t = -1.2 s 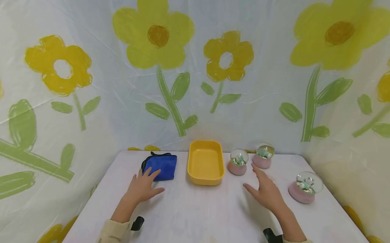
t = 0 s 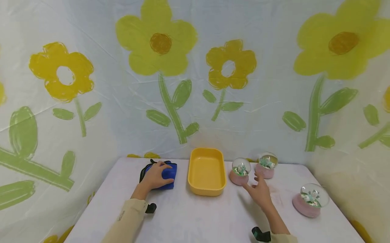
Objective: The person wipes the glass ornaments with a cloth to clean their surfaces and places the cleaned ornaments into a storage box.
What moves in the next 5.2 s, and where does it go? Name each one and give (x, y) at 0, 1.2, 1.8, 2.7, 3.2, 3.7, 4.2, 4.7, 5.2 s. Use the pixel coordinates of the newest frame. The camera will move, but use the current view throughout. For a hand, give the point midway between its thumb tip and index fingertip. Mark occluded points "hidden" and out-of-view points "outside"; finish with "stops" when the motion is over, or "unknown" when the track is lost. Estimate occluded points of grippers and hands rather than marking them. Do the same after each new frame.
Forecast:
blue cleaning cloth: (161, 174) (159, 173) (159, 171) (160, 175) (167, 176) (173, 176) (180, 174) (187, 174) (187, 175)
glass snow globe with pink base: (240, 172) (240, 172) (240, 172) (240, 170) (242, 169) (244, 169) (232, 171) (210, 177) (203, 178)
left hand: (179, 174) (181, 182) (172, 177) (158, 164) (163, 166) (169, 165) (177, 163) (184, 164) (187, 166)
right hand: (256, 178) (257, 182) (255, 178) (246, 172) (247, 172) (248, 173) (235, 175) (214, 183) (212, 184)

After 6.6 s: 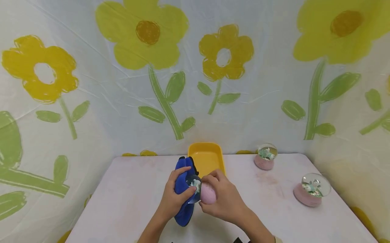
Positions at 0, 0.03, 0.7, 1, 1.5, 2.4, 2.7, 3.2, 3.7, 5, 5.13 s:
blue cleaning cloth: (185, 191) (184, 192) (189, 197) (183, 193) (181, 195) (179, 197) (182, 197) (179, 193) (181, 198) (183, 199) (185, 201)
glass snow globe with pink base: (200, 191) (200, 192) (200, 182) (194, 181) (195, 185) (194, 190) (202, 190) (192, 192) (196, 193) (201, 194) (202, 197)
left hand: (198, 177) (199, 177) (190, 174) (188, 175) (186, 176) (193, 179) (199, 185) (187, 180) (193, 180) (197, 189) (198, 188)
right hand: (206, 193) (206, 191) (209, 173) (204, 172) (202, 183) (206, 198) (214, 186) (204, 194) (206, 196) (213, 189) (214, 190)

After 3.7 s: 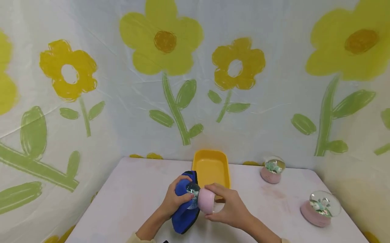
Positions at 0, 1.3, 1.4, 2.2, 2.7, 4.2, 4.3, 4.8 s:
blue cleaning cloth: (185, 202) (187, 204) (189, 205) (188, 204) (194, 196) (193, 203) (193, 208) (192, 205)
glass snow globe with pink base: (200, 198) (205, 201) (206, 203) (204, 198) (210, 198) (208, 198) stops
left hand: (198, 186) (202, 195) (203, 194) (204, 188) (208, 187) (208, 190) (209, 193) (203, 188)
right hand: (210, 202) (217, 197) (218, 197) (214, 202) (220, 196) (215, 207) (217, 206) (219, 197)

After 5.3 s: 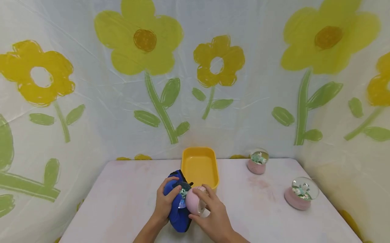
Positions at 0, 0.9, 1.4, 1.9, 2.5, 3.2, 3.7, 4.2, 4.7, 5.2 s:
blue cleaning cloth: (179, 201) (180, 206) (181, 203) (179, 195) (182, 190) (186, 203) (182, 202) (182, 207) (180, 202) (180, 202)
glass snow globe with pink base: (191, 199) (193, 199) (192, 199) (194, 186) (197, 190) (200, 193) (195, 199) (198, 198) (195, 197) (192, 198)
left hand: (185, 183) (187, 190) (185, 183) (191, 182) (189, 178) (195, 189) (188, 185) (192, 191) (189, 187) (187, 187)
right hand: (197, 203) (205, 195) (198, 207) (203, 186) (207, 191) (209, 189) (206, 200) (205, 199) (206, 195) (196, 206)

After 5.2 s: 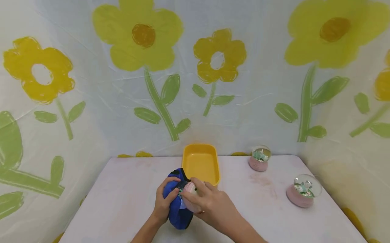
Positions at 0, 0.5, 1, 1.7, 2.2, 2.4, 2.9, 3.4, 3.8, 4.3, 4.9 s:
left hand: (186, 185) (185, 184) (186, 182) (192, 190) (183, 184) (186, 186) (188, 184) (189, 187) (189, 183) stops
right hand: (194, 204) (203, 189) (201, 197) (202, 187) (198, 188) (203, 191) (198, 195) (204, 192) (203, 202) (200, 198) (199, 196)

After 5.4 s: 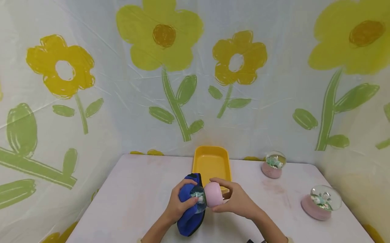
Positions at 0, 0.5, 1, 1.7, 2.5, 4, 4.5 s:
blue cleaning cloth: (191, 205) (190, 200) (193, 199) (190, 205) (191, 206) (183, 200) (183, 202)
glass snow globe with pink base: (207, 196) (205, 196) (204, 192) (202, 196) (206, 202) (215, 180) (212, 161)
left hand: (203, 188) (201, 186) (199, 184) (199, 183) (200, 184) (194, 180) (193, 182)
right hand: (217, 192) (215, 196) (215, 192) (207, 199) (214, 203) (217, 178) (214, 153)

